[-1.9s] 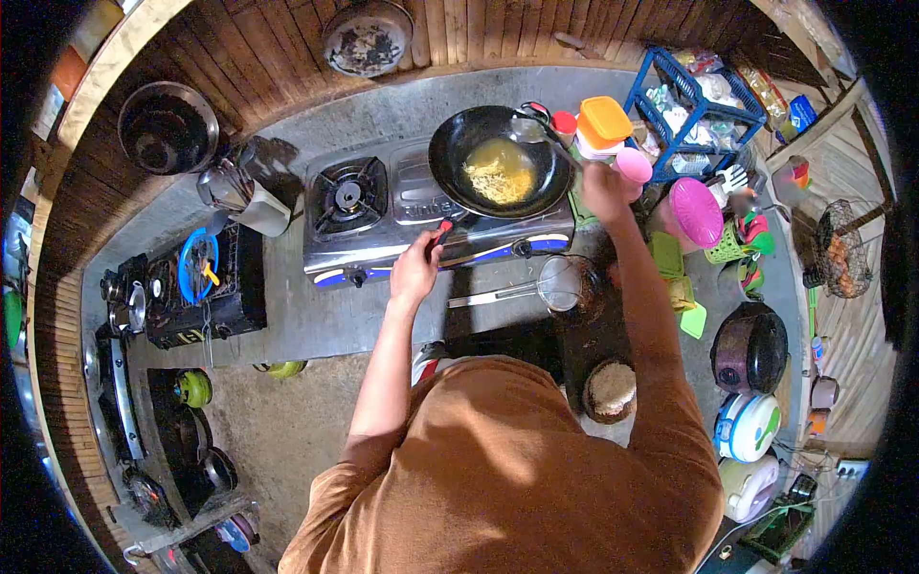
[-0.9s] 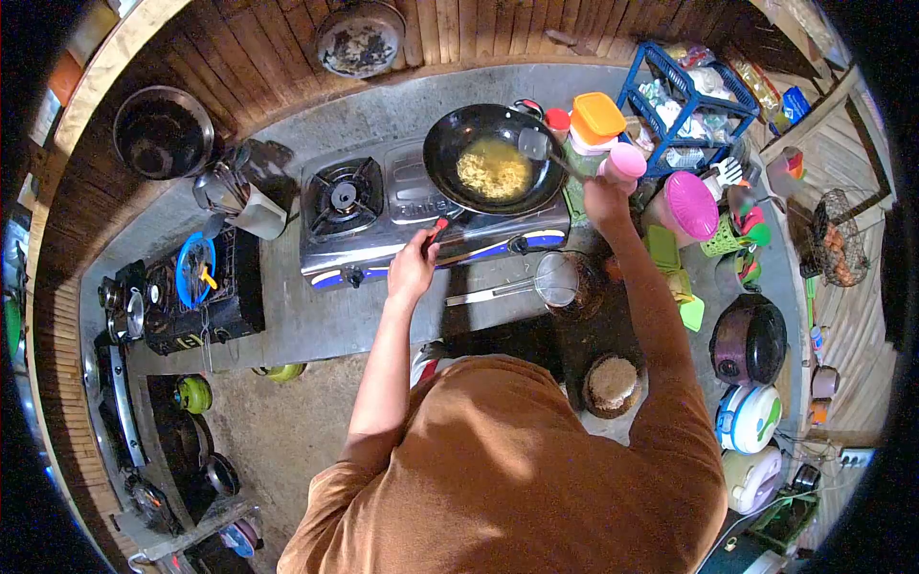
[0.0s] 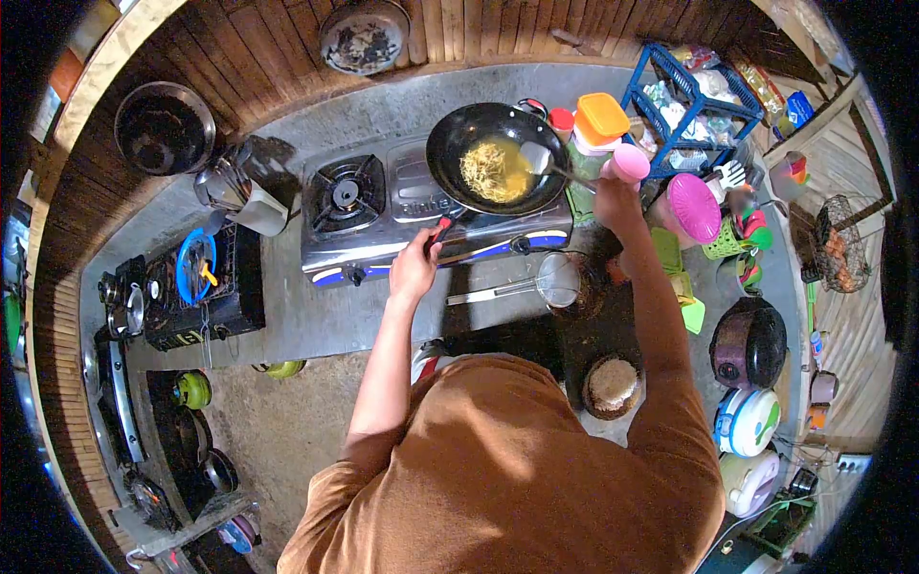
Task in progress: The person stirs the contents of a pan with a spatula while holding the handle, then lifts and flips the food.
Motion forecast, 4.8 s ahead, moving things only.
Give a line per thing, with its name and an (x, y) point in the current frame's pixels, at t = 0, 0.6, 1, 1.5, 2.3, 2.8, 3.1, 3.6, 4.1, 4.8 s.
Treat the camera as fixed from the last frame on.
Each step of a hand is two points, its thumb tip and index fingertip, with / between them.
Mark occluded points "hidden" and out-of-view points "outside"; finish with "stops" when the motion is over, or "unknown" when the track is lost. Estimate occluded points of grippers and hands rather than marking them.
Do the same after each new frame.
metal spatula with dark handle: (557, 169) (546, 150) (527, 174) (541, 152) (532, 160) (526, 166) (513, 157) (533, 176) (544, 145) (511, 165)
right hand: (599, 191)/(600, 186) (581, 192)/(580, 181) (556, 210)/(554, 210) (563, 208)/(564, 192) (561, 208)/(558, 194) (559, 197)/(555, 193) (558, 196)/(553, 184) (572, 206)/(570, 206) (578, 182)/(573, 171) (560, 196)/(554, 185)

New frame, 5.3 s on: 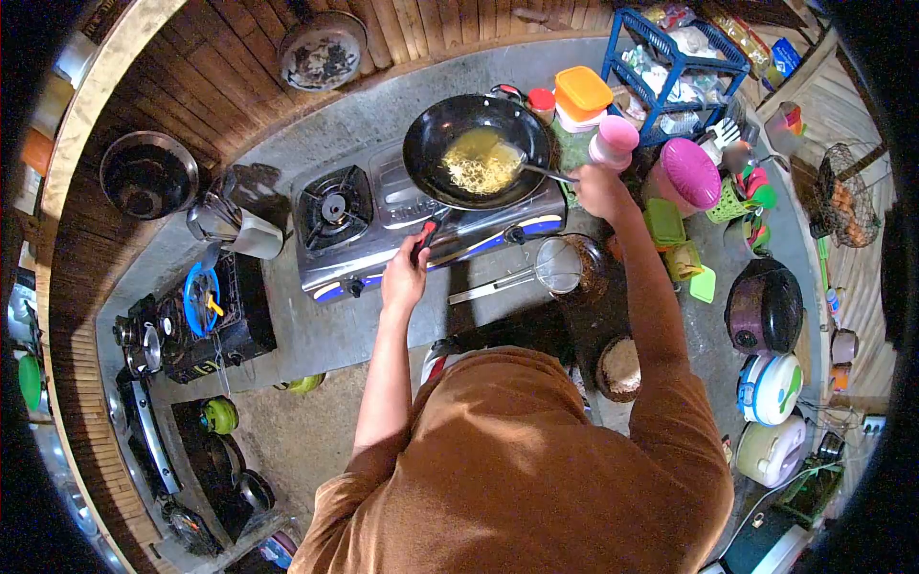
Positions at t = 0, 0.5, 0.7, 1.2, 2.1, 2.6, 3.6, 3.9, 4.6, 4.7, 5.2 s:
metal spatula with dark handle: (528, 166) (524, 141) (537, 138) (495, 158) (502, 161) (504, 156) (502, 184) (513, 139) (489, 150) (504, 140) (501, 162)
right hand: (577, 186)/(575, 186) (569, 174)/(566, 167) (576, 175)/(575, 172) (554, 181)/(549, 170) (557, 185)/(552, 178) (549, 176)/(546, 172) (557, 194)/(550, 187) (562, 169)/(557, 159) (547, 172)/(539, 161) (557, 165)/(550, 153) (553, 177)/(546, 168)

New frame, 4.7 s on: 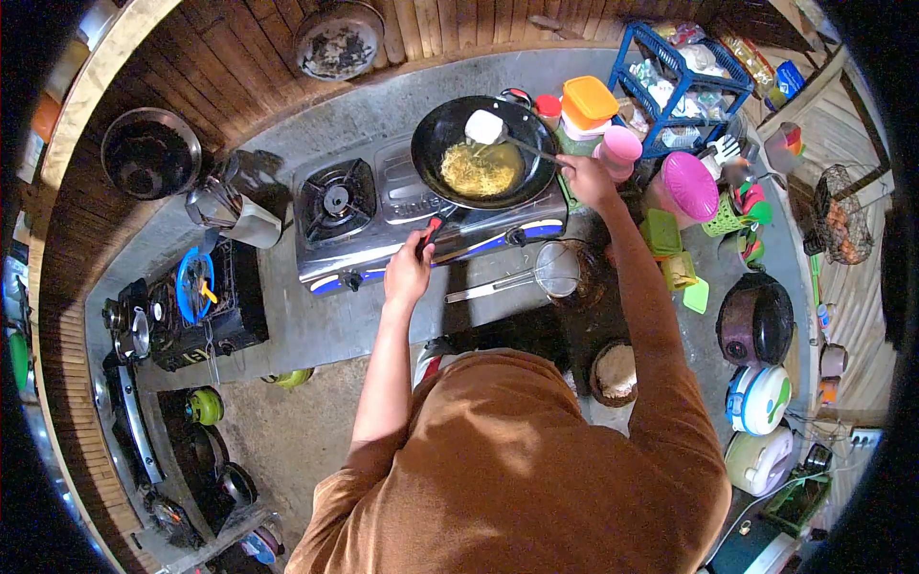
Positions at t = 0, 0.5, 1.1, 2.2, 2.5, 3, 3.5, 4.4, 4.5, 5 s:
metal spatula with dark handle: (514, 142) (509, 163) (548, 154) (511, 182) (522, 146) (512, 169) (537, 145) (536, 147) (530, 151) (490, 159)
right hand: (565, 170)/(558, 158) (559, 181)/(553, 173) (588, 176)/(583, 166) (564, 192)/(560, 185) (570, 177)/(565, 166) (555, 190)/(552, 183) (582, 180)/(575, 166) (573, 183)/(570, 175) (568, 186)/(565, 179) (547, 193)/(541, 181)

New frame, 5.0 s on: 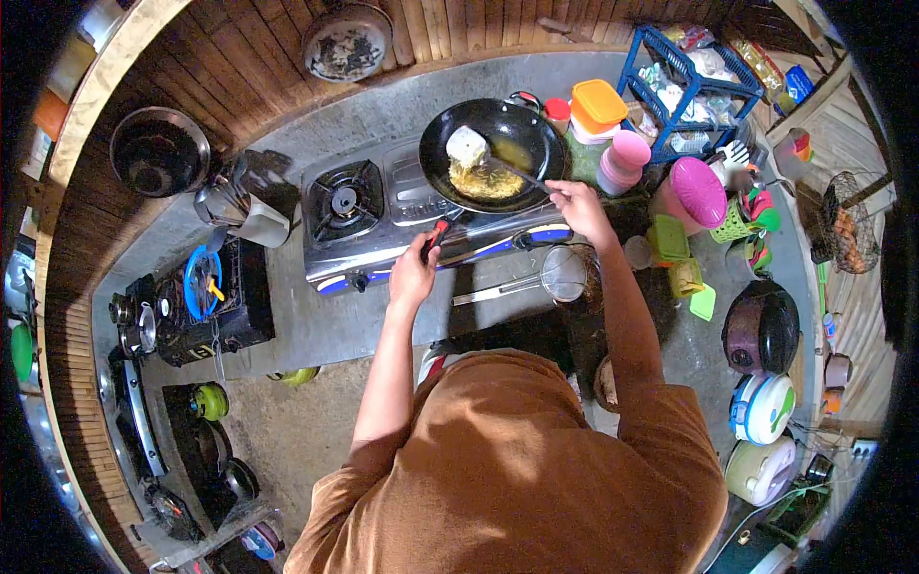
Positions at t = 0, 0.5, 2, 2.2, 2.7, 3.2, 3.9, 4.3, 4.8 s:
metal spatula with dark handle: (497, 162) (538, 153) (547, 149) (555, 166) (515, 163) (525, 166) (555, 159) (519, 185) (536, 154)
right hand: (553, 198)/(548, 185) (576, 186)/(571, 174) (585, 185)/(581, 176) (593, 194)/(591, 188) (569, 191)/(563, 182) (564, 192)/(561, 184) (594, 191)/(588, 179) (571, 204)/(565, 194) (575, 182)/(573, 181)

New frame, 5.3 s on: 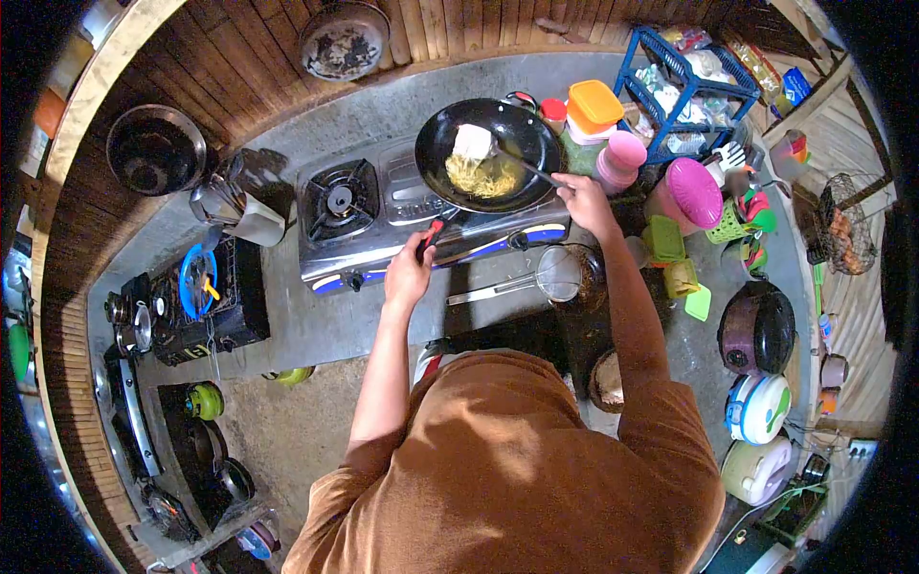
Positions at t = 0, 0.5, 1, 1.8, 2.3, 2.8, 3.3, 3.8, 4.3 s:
metal spatula with dark handle: (505, 158) (526, 171) (524, 143) (497, 163) (522, 184) (522, 148) (518, 193) (531, 142) (494, 169)
right hand: (560, 191)/(555, 179) (569, 196)/(564, 190) (564, 181)/(561, 168) (555, 193)/(547, 182) (576, 203)/(569, 193) (573, 186)/(569, 172) (566, 211)/(561, 201) (570, 179)/(568, 167) (552, 196)/(544, 185)

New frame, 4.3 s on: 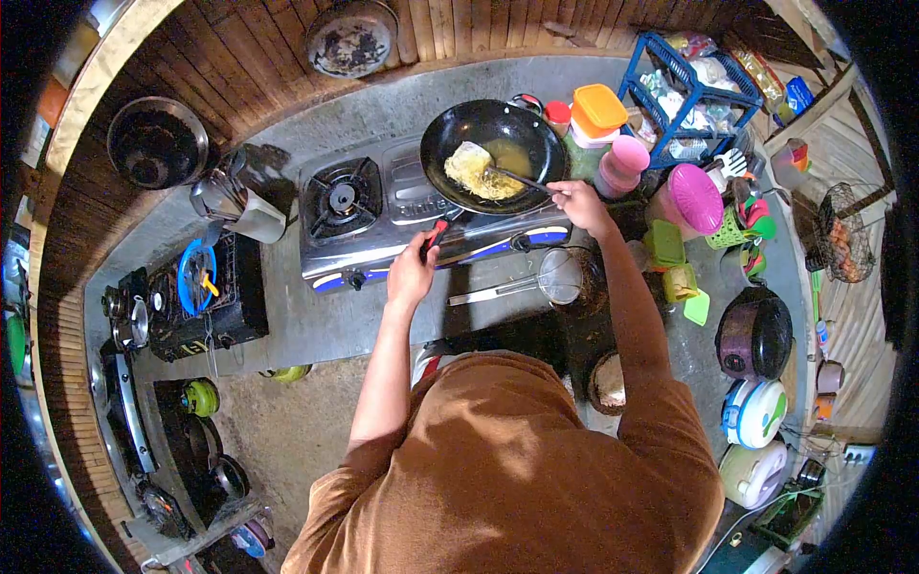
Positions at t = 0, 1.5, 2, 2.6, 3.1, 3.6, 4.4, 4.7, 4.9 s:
metal spatula with dark handle: (500, 171) (554, 156) (538, 169) (533, 175) (538, 164) (535, 141) (540, 144) (526, 155) (509, 173)
right hand: (556, 199)/(549, 187) (595, 178)/(596, 170) (598, 194)/(592, 183) (582, 198)/(584, 196) (575, 204)/(579, 203) (587, 184)/(581, 167) (582, 183)/(579, 172) (572, 185)/(566, 178) (559, 199)/(554, 190)

